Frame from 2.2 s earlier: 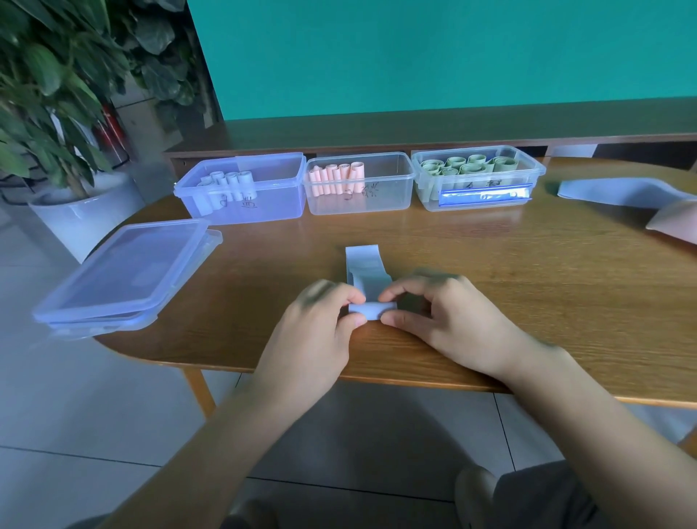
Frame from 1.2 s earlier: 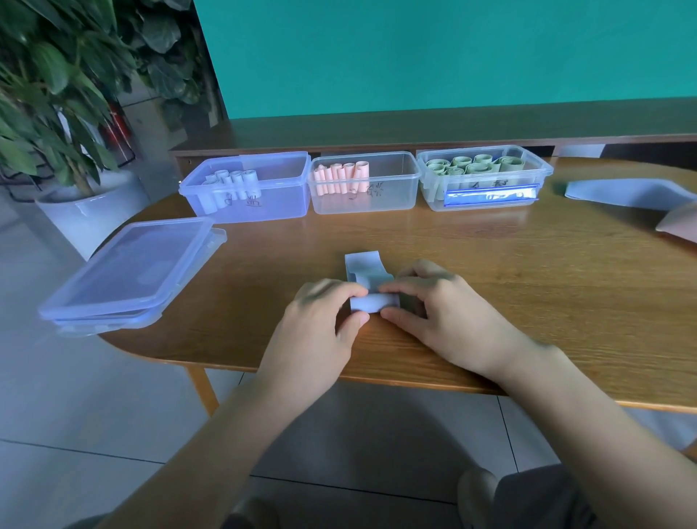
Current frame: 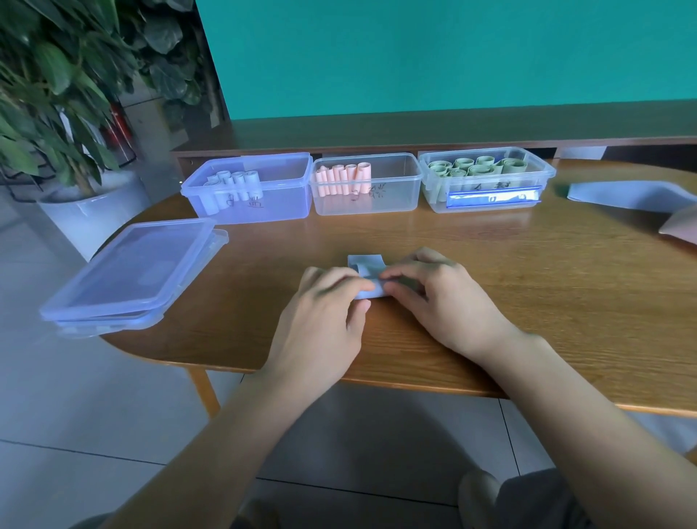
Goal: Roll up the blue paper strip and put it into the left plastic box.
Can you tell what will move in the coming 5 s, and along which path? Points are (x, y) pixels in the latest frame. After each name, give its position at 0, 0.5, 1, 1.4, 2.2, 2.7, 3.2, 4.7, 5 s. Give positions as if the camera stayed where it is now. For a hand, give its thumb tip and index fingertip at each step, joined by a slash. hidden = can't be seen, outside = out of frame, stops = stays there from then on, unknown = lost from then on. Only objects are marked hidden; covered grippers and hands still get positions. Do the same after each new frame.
blue paper strip: (369, 280) (372, 271) (371, 265) (369, 259) (365, 238) (328, 227) (238, 158) (215, 181) (216, 182)
left hand: (360, 302)/(367, 288) (354, 288)/(362, 271) (349, 277)/(363, 251) (356, 267)/(357, 245) (358, 238)/(354, 229) (321, 229)/(319, 220) (224, 165)/(226, 164) (199, 172)/(203, 170) (200, 171)/(202, 168)
right hand: (389, 283)/(380, 275) (385, 283)/(374, 265) (388, 279)/(373, 254) (380, 266)/(370, 241) (369, 247)/(368, 225) (336, 236)/(330, 213) (245, 156)/(242, 159) (230, 189)/(232, 183) (224, 182)/(233, 183)

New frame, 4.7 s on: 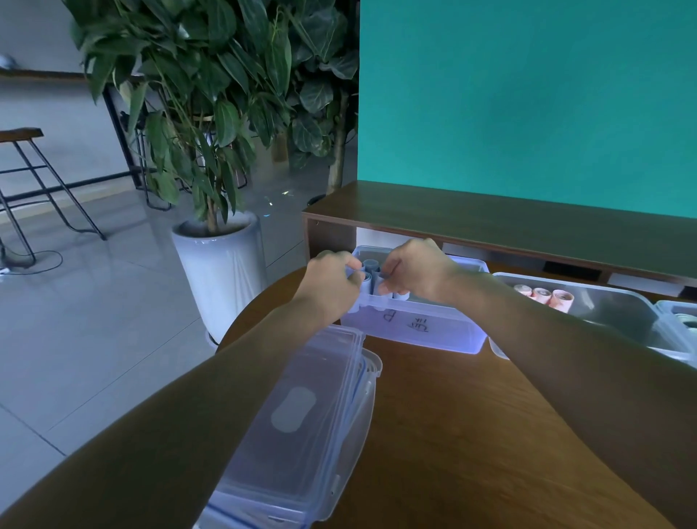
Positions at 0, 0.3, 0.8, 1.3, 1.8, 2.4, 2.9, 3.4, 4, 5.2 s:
blue paper strip: (368, 279) (368, 280) (368, 281) (368, 281) (368, 280) (366, 281) (366, 280) (367, 280) (368, 283) (396, 287)
left hand: (356, 268)/(356, 262) (358, 268)/(356, 260) (359, 268)/(357, 261) (360, 270)/(358, 264) (360, 268)/(357, 261) (358, 268)/(357, 260) (359, 266)/(357, 259) (360, 265)/(358, 258) (357, 264)/(357, 258) (374, 263)/(376, 259)
right hand: (382, 292)/(385, 283) (377, 281)/(384, 281) (379, 281)/(389, 282) (376, 281)/(390, 283) (375, 280)/(392, 278) (387, 280)/(388, 278) (385, 282)/(388, 271) (385, 279)/(388, 276) (393, 272)/(390, 276) (435, 275)/(435, 273)

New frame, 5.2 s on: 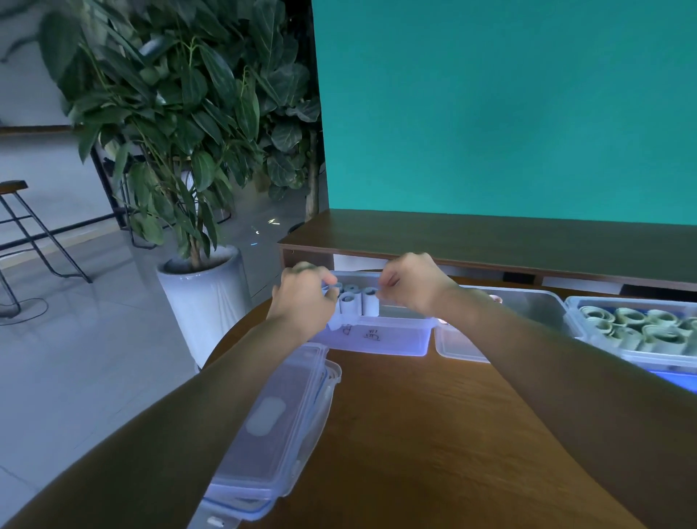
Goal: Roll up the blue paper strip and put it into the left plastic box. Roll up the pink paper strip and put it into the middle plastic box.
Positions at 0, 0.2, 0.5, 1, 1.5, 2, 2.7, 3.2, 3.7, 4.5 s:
left hand: (330, 286)/(333, 282) (344, 292)/(346, 286) (422, 316)/(426, 308) outside outside outside outside outside outside unknown
right hand: (382, 291)/(382, 290) (417, 299)/(418, 298) (520, 350)/(529, 363) outside outside outside outside outside outside unknown

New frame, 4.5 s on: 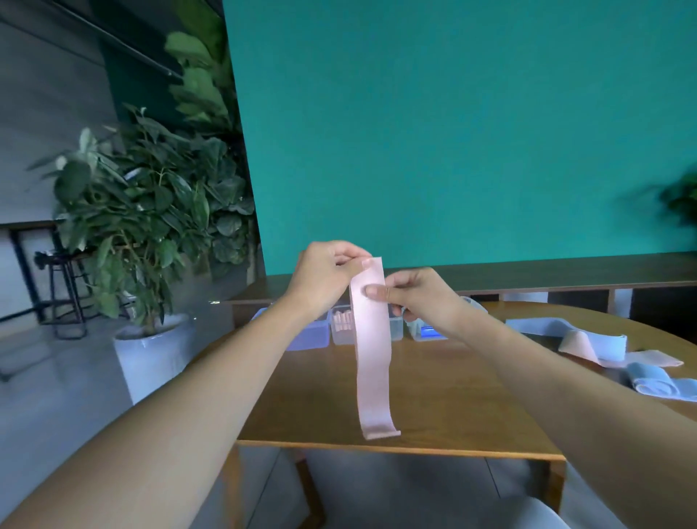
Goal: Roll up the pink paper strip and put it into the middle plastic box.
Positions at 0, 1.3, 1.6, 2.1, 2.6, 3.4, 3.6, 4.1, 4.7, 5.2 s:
pink paper strip: (372, 349) (340, 320) (362, 328) (383, 373) (371, 358) (380, 386) stops
left hand: (366, 259)/(368, 259) (296, 265)/(298, 267) (290, 305)/(295, 306) (316, 369)/(325, 364) (348, 386)/(354, 371) (384, 420)/(386, 415) (383, 431)/(382, 420) (380, 430)/(381, 430) (378, 425)/(371, 427) (377, 430)/(379, 431)
right hand: (370, 290)/(377, 302) (384, 361)/(384, 366) (426, 343)/(423, 340) (430, 329)/(429, 324) (384, 313)/(383, 315) (390, 364)/(389, 359) (390, 380)/(388, 378) (390, 439)/(390, 435) (389, 429)/(397, 432) (392, 433)/(387, 431)

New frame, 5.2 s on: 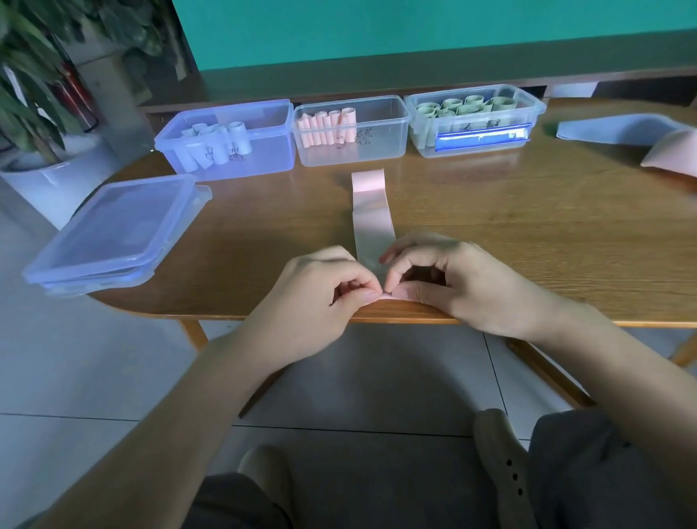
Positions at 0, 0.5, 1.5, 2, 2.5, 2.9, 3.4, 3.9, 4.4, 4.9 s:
pink paper strip: (374, 227) (373, 226) (372, 226) (373, 223) (371, 219) (372, 217) (371, 216) (371, 213) stops
left hand: (374, 293)/(377, 294) (369, 283)/(372, 288) (374, 279)/(373, 278) (381, 281)/(380, 283) (379, 277)/(382, 271) (380, 273)/(380, 273) (373, 265)/(376, 265) (375, 257)/(378, 249) (370, 250)/(377, 248) (365, 242)/(378, 238)
right hand: (399, 297)/(390, 295) (392, 299)/(393, 296) (390, 280)/(413, 282) (392, 276)/(404, 272) (392, 272)/(394, 271) (392, 275)/(395, 270) (396, 262)/(393, 265) (392, 263)/(390, 259) (392, 253)/(388, 247) (391, 241)/(388, 241)

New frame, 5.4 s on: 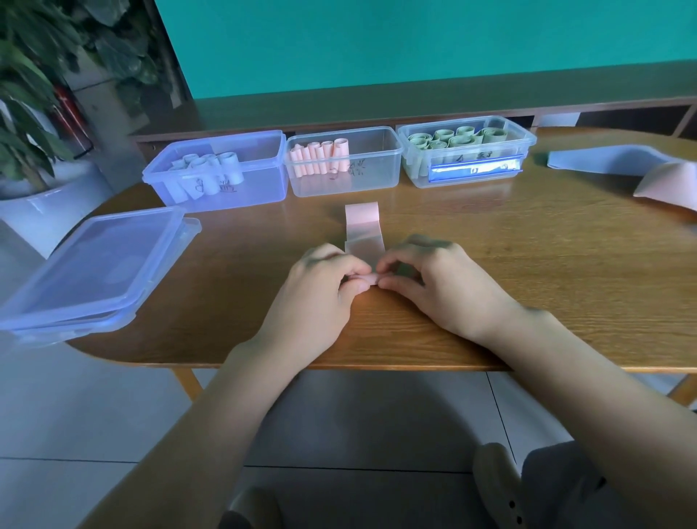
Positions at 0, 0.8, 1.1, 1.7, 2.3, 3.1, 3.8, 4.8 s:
pink paper strip: (365, 242) (374, 279) (373, 273) (371, 270) (373, 275) (369, 262) (368, 254) (368, 250)
left hand: (363, 276)/(369, 270) (368, 316)/(370, 320) (369, 321)/(372, 322) (370, 316)/(372, 315) (372, 308)/(371, 307) (375, 291)/(370, 287) (371, 278)/(369, 277) (361, 269)/(366, 260)
right hand: (379, 279)/(378, 274) (383, 244)/(367, 245) (367, 232)/(356, 221) (398, 225)/(387, 220) (399, 327)/(393, 315) (387, 300)/(380, 292) (384, 286)/(376, 278) (374, 261)/(365, 254)

